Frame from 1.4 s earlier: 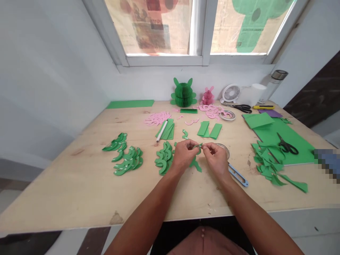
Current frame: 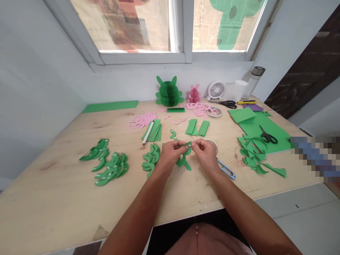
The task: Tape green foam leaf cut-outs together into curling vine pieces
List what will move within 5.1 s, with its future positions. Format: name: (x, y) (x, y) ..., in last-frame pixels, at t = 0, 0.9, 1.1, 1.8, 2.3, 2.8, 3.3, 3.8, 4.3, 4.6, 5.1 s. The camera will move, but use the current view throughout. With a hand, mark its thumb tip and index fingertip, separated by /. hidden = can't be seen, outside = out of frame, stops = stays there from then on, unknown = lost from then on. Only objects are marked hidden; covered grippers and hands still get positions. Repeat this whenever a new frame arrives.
right hand: (192, 144)/(191, 148) (191, 145)/(191, 146) (191, 146)/(191, 146) (191, 146)/(192, 145) (190, 146)/(191, 145) (190, 145)/(191, 145) (192, 143)/(193, 144) (199, 138)/(197, 139) (215, 138)/(213, 138) (216, 152)/(213, 153) (216, 158)/(213, 157)

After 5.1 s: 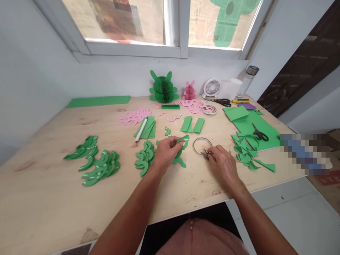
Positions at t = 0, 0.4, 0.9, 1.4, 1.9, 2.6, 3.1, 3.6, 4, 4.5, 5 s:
green wavy foam cut-out with tape dabs: (184, 142) (185, 142) (185, 142) (185, 142) (185, 142) (185, 142) (185, 142) (185, 142) (185, 141) (185, 142) (215, 178)
left hand: (187, 142)/(185, 144) (186, 143)/(185, 144) (186, 143)/(185, 144) (186, 143)/(185, 144) (187, 142)/(185, 144) (187, 142)/(185, 145) (187, 142)/(185, 145) (186, 142)/(185, 144) (185, 142)/(185, 144) (186, 142)/(185, 144) (211, 174)/(218, 176)

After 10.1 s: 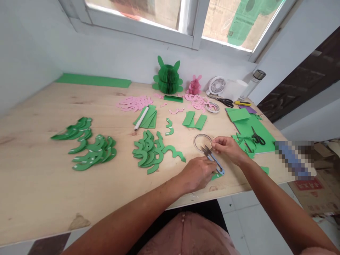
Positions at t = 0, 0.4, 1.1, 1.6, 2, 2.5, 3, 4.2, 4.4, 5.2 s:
green wavy foam cut-out with tape dabs: (216, 176) (216, 176) (216, 176) (215, 175) (214, 170) (193, 140) (186, 136) (184, 135) (184, 135) (195, 136)
left hand: (214, 173)/(218, 176) (213, 174)/(219, 175) (214, 174)/(221, 174) (212, 173)/(219, 174) (210, 167)/(215, 169) (199, 138)/(198, 142) (193, 134)/(191, 137) (188, 134)/(187, 134) (189, 134)/(187, 134) (197, 139)/(194, 140)
right hand: (211, 145)/(212, 148) (209, 148)/(208, 150) (210, 147)/(209, 148) (213, 137)/(212, 139) (208, 135)/(208, 137) (206, 132)/(204, 133) (202, 136)/(201, 138) (200, 144)/(189, 140) (195, 147)/(186, 139) (210, 134)/(200, 132)

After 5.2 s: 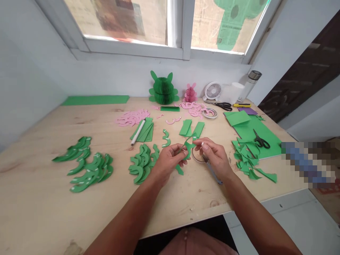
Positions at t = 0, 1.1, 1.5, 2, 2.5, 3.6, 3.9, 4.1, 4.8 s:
green wavy foam cut-out with tape dabs: (189, 147) (182, 139) (183, 139) (183, 139) (184, 139) (188, 143) (189, 144) stops
right hand: (203, 145)/(193, 144) (194, 150)/(193, 154) (193, 152)/(192, 154) (193, 152)/(193, 154) (194, 152)/(191, 154) (190, 155)/(190, 161) (190, 155)/(191, 163) stops

